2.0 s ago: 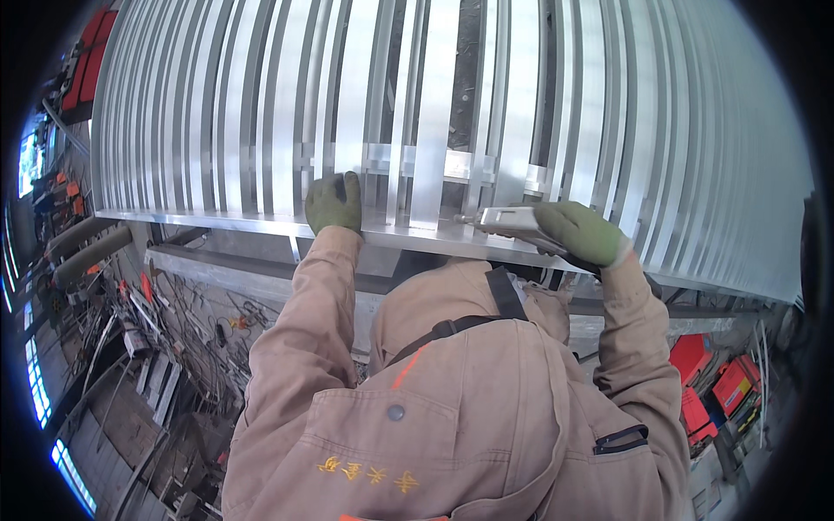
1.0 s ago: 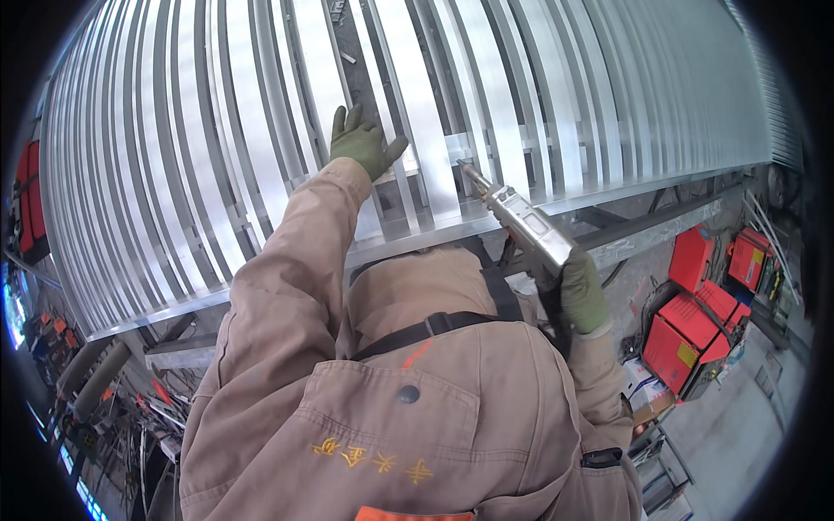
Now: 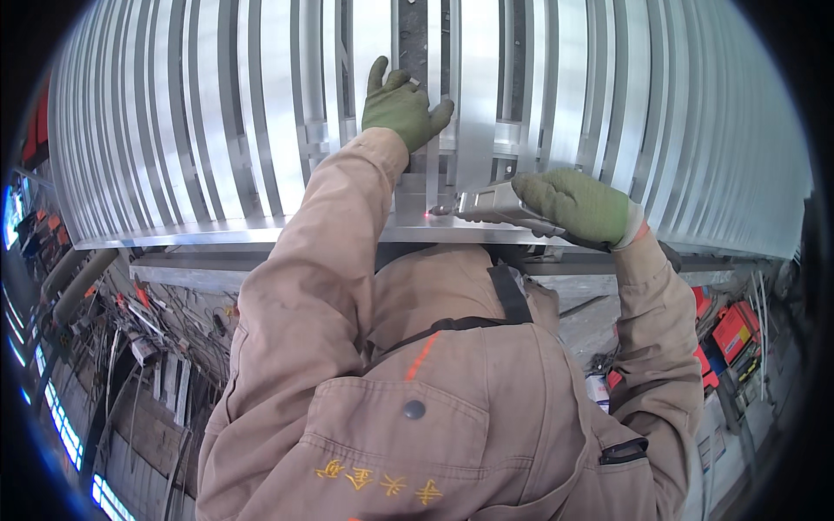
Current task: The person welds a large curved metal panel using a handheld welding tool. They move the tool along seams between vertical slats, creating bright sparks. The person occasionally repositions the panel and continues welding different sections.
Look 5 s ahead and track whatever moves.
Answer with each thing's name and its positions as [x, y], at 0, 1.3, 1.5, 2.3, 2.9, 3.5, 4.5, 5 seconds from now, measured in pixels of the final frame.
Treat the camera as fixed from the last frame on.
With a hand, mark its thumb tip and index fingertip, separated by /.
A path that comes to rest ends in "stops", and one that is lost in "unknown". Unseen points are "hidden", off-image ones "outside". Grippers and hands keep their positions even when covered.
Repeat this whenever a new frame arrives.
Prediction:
silver handheld laser welding gun: [502, 202] [489, 204] [489, 204] [499, 205] [605, 226] [605, 219] [587, 241] [595, 237]
left hand: [448, 103]/[409, 118] [450, 103]/[412, 121] [449, 104]/[411, 121] [449, 105]/[411, 120] [438, 107]/[431, 76] [437, 114]/[432, 101] [482, 121]/[422, 80] [480, 124]/[426, 80]
right hand: [513, 178]/[519, 209] [497, 180]/[494, 195] [498, 184]/[496, 200] [515, 188]/[508, 195] [643, 248]/[604, 211] [645, 262]/[597, 212] [619, 286]/[581, 238] [634, 277]/[589, 242]

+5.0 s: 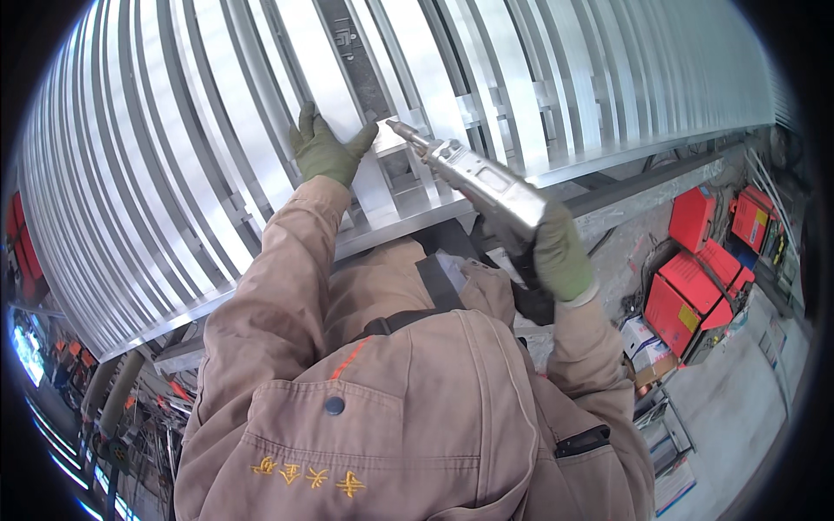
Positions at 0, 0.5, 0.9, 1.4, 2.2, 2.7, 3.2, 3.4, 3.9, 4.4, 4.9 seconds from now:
silver handheld laser welding gun: [490, 184] [447, 160] [409, 174] [402, 173] [403, 175] [406, 175] [410, 173] [411, 172] [418, 171] [423, 170] [432, 169]
left hand: [371, 130]/[313, 114] [291, 190]/[263, 185] [300, 223]/[272, 218] [298, 221]/[273, 217] stops
right hand: [543, 205]/[498, 192] [461, 122]/[484, 155] [394, 139]/[435, 167] [384, 145]/[427, 163] [384, 146]/[429, 169] [391, 147]/[425, 163] [395, 147]/[431, 162] [397, 145]/[436, 163] [406, 141]/[445, 166] [410, 140]/[450, 167] [421, 138]/[453, 165]

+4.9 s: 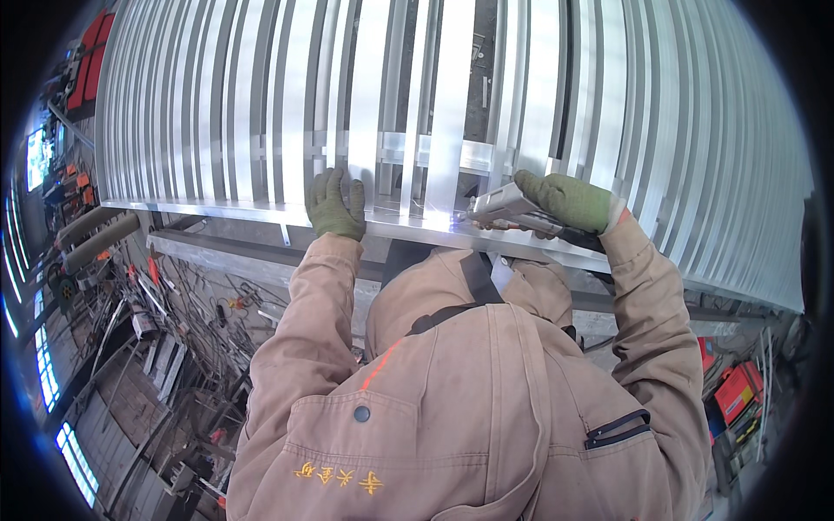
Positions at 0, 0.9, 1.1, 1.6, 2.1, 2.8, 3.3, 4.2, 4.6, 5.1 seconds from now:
silver handheld laser welding gun: [506, 204] [515, 262] [389, 251] [212, 507] outside [382, 358] [322, 259] [351, 353] [349, 414] [368, 344]
black sleeved welding cable: hidden [542, 296] [518, 321] [507, 410] [426, 336] outside [477, 392] [452, 433] [447, 482] [470, 474]
left hand: [356, 186]/[339, 171] [457, 289]/[482, 260] [473, 331]/[498, 312] [411, 381]/[501, 361] [405, 461]/[463, 450] [267, 368]/[331, 379] [405, 355]/[459, 315] [391, 432]/[432, 423] [375, 489]/[393, 471] [403, 469]/[437, 453]
right hand: [514, 174]/[522, 211] [480, 307]/[577, 219] [384, 368]/[471, 263] [536, 299]/[507, 290] [465, 242]/[458, 237] outside [564, 437]/[572, 434] [434, 333]/[440, 326] [491, 424]/[485, 411] [523, 416]/[507, 402]

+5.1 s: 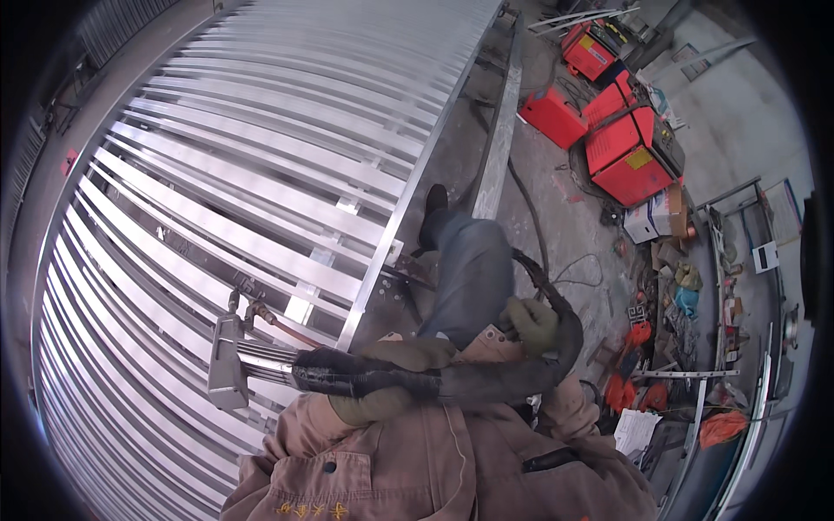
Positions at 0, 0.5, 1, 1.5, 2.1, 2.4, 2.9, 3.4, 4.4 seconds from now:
silver handheld laser welding gun: [235, 359] [251, 267] [362, 146] [343, 167] [335, 165] [322, 164] [313, 196] [326, 228] [330, 242]
black sleeved welding cable: [563, 352] [435, 192] [448, 148] [425, 164] [420, 146] [401, 145] [365, 164] [377, 177] [376, 186]
left hand: [392, 404]/[432, 380] [386, 222]/[388, 201] [451, 146]/[448, 153] [434, 161]/[440, 171] [288, 279]/[266, 287] [300, 270]/[281, 293] [292, 277]/[274, 294] [288, 273]/[271, 293] [291, 276]/[295, 303]
right hand: [512, 299]/[503, 315] [511, 230]/[479, 228] [385, 147]/[369, 149] [337, 148]/[337, 173] [334, 132]/[345, 170] [311, 125]/[333, 165] [296, 161]/[323, 194] [323, 209]/[340, 225] [322, 227]/[341, 244]

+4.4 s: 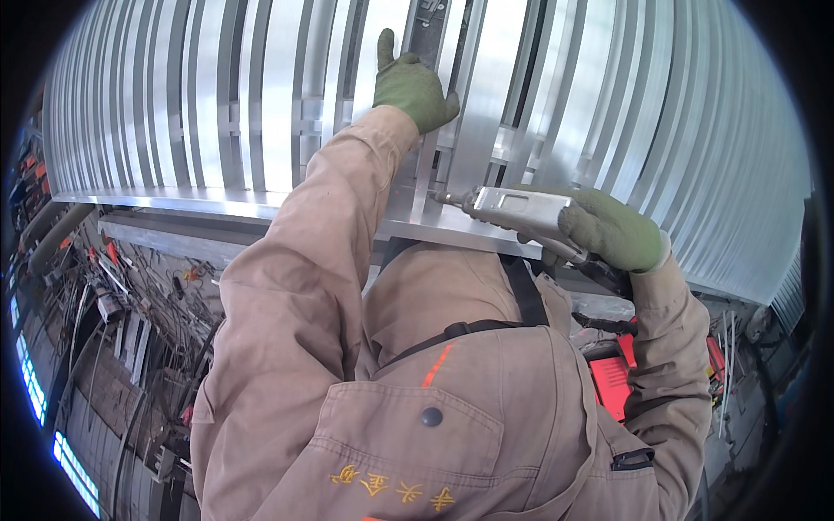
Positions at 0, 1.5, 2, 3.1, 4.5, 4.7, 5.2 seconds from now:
silver handheld laser welding gun: [524, 211] [492, 198] [492, 200] [587, 240] [554, 268] [550, 266] [546, 267]
black sleeved welding cable: [606, 324] [603, 314] [601, 314] [612, 348] hidden hidden hidden
left hand: [455, 92]/[415, 102] [458, 95]/[421, 105] [454, 92]/[417, 96] [451, 89]/[427, 41] [500, 107]/[441, 71] [501, 109]/[444, 73] [491, 106]/[435, 68]
right hand: [552, 212]/[521, 218] [508, 186]/[486, 205] [510, 187]/[491, 208] [633, 275]/[581, 227] [550, 316]/[566, 252] [546, 316]/[562, 251] [543, 317]/[557, 251]

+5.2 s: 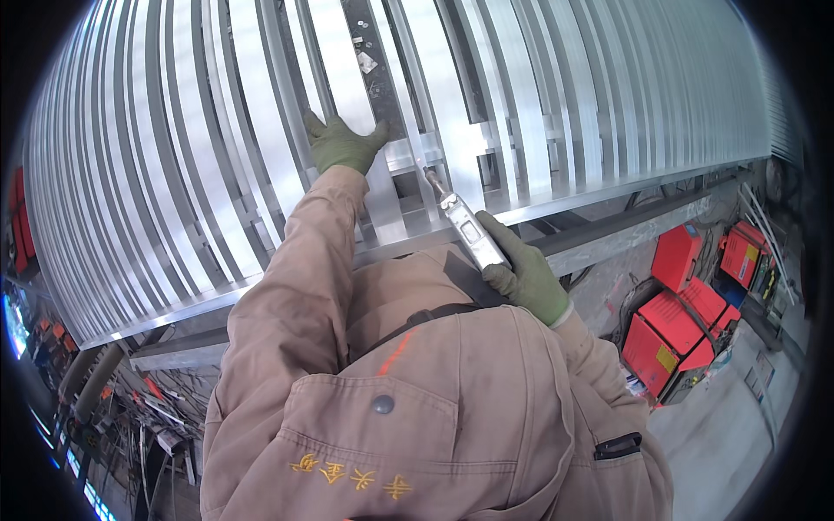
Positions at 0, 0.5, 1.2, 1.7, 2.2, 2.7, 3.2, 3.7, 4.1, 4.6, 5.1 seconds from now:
left hand: [384, 129]/[329, 124] [384, 127]/[329, 124] [383, 127]/[328, 124] [383, 128]/[324, 122] [363, 162]/[331, 145] [365, 213]/[354, 202] [365, 215]/[351, 203] stops

